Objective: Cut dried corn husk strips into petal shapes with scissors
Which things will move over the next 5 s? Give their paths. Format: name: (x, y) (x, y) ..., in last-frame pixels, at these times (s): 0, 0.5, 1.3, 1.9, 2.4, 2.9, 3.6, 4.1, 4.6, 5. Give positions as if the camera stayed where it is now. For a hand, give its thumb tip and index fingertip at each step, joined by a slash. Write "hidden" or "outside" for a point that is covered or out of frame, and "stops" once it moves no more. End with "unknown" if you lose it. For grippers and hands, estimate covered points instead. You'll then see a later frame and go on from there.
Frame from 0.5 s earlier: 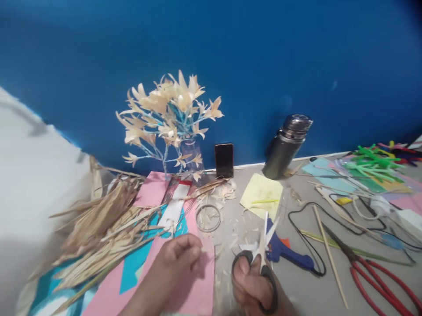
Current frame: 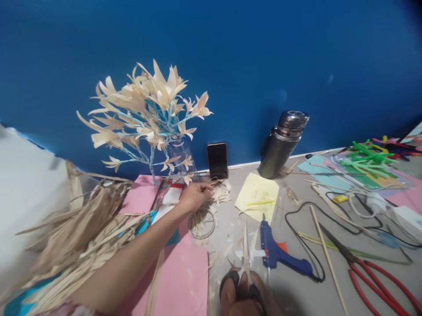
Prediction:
black-handled scissors: hidden (240, 294) outside (226, 260) (301, 255) (235, 290) (242, 250) (224, 306) (217, 305) (211, 304)
long corn husk strip: (156, 276) (156, 276) outside outside (246, 229) (193, 254) (205, 296) (182, 281) (184, 292) (171, 300)

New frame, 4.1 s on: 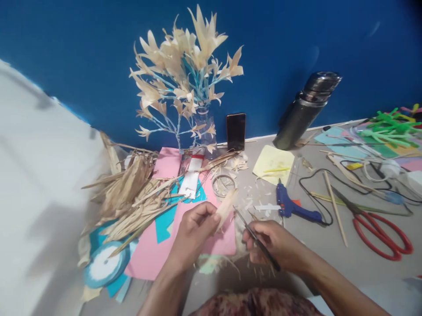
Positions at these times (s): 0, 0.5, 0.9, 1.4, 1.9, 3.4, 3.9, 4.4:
black-handled scissors: (251, 233) (245, 233) (240, 233) (242, 239) (258, 220) (241, 252) (231, 255) (245, 227)
long corn husk strip: (222, 213) (225, 220) (213, 225) (192, 222) hidden (187, 223) stops
short corn husk piece: hidden hidden hidden hidden (218, 194) (227, 224) (216, 228) (222, 239)
left hand: (221, 214)/(216, 225) (224, 220)/(219, 230) (216, 224)/(209, 232) (200, 213)/(199, 215) (220, 197)/(216, 200) (229, 224)/(225, 231) (218, 228)/(214, 235) (223, 237)/(217, 242)

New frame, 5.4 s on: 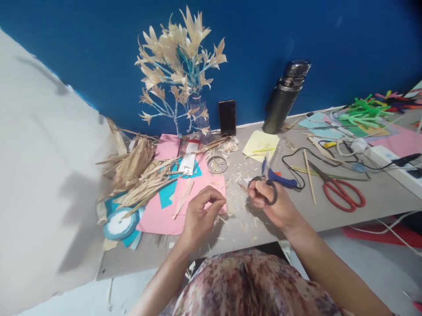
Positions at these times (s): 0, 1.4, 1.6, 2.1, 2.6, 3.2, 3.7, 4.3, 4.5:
black-handled scissors: (265, 178) (258, 203) (257, 203) (254, 210) (258, 205) (261, 207) (258, 209) (257, 209) (257, 213)
short corn husk piece: (224, 208) (239, 229) (235, 230) (232, 239) (233, 229) (234, 231) (223, 235) (232, 240) (230, 236)
left hand: (224, 201)/(224, 206) (237, 234)/(235, 234) (225, 233)/(230, 236) (224, 243)/(224, 243) (236, 236)/(233, 237) (218, 242)/(229, 234) (219, 232)/(220, 238) (217, 238)/(221, 241) (215, 232)/(231, 236)
right hand: (251, 186)/(252, 195) (239, 229)/(244, 221) (239, 230)/(245, 222) (236, 241)/(243, 229) (238, 229)/(245, 224) (241, 230)/(245, 224) (238, 236)/(245, 226) (237, 236)/(242, 229) (237, 237)/(242, 229)

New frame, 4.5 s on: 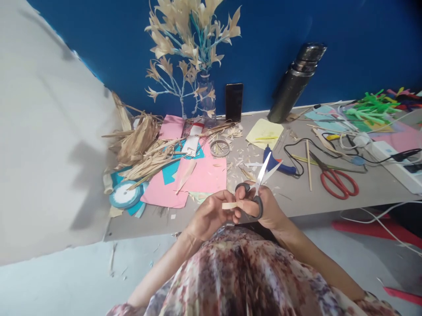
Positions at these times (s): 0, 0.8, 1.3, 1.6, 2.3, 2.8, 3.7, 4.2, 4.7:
black-handled scissors: (256, 187) (252, 184) (244, 187) (228, 199) (227, 199) (251, 182) (254, 177) (251, 173) (252, 150)
short corn husk piece: (229, 205) (228, 188) (224, 187) (216, 179) (215, 179) (224, 186) (231, 187) (236, 188) (238, 163)
left hand: (216, 199)/(231, 206) (233, 191)/(230, 195) (227, 187)/(223, 192) (222, 182)/(216, 188) (219, 181)/(214, 188) (229, 191)/(226, 193) (228, 183)/(225, 190) (237, 187)/(231, 194) (241, 167)/(232, 173)
right hand: (236, 206)/(241, 201) (232, 195)/(237, 193) (233, 198)/(235, 203) (224, 215)/(227, 219) (219, 217)/(230, 225) (233, 193)/(236, 191) (232, 187)/(237, 185) (236, 185)/(238, 180) (240, 161)/(241, 160)

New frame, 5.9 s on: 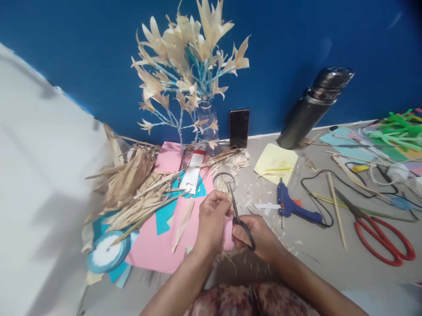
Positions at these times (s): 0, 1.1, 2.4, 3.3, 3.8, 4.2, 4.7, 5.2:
black-handled scissors: (236, 214) (207, 241) (264, 231) (259, 211) (231, 221) (230, 217) stops
short corn husk piece: (230, 200) (184, 284) (233, 216) (230, 218) (221, 197) (219, 195) stops
left hand: (231, 200)/(227, 203) (185, 288)/(181, 292) (235, 222)/(233, 225) (228, 214)/(224, 219) (219, 194)/(216, 197) (217, 190)/(213, 194) stops
right hand: (229, 229)/(239, 244) (191, 274)/(196, 259) (259, 254)/(253, 250) (235, 222)/(239, 218) (231, 237)/(230, 251) (227, 232)/(233, 249) (225, 231)/(235, 249) (224, 236)/(236, 253)

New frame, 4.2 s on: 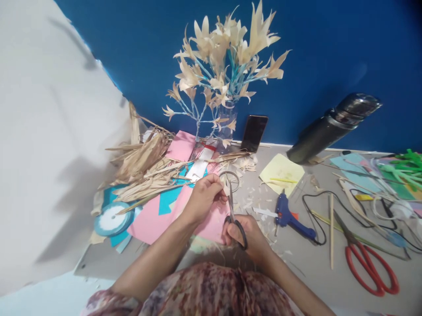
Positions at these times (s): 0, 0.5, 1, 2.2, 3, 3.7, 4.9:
black-handled scissors: (231, 213) (231, 211) (230, 213) (271, 201) (235, 209) stops
short corn husk piece: (226, 190) (226, 189) (224, 190) (241, 215) (233, 195) stops
left hand: (225, 186)/(221, 189) (226, 185)/(221, 188) (224, 186)/(220, 189) (243, 214)/(238, 214) (236, 193)/(230, 198) (236, 195)/(229, 199) (232, 194)/(226, 199)
right hand: (228, 225)/(229, 242) (225, 224)/(230, 243) (224, 228)/(231, 246) (250, 205)/(253, 204) (226, 220)/(227, 237) (223, 222)/(229, 235) (222, 225)/(232, 237)

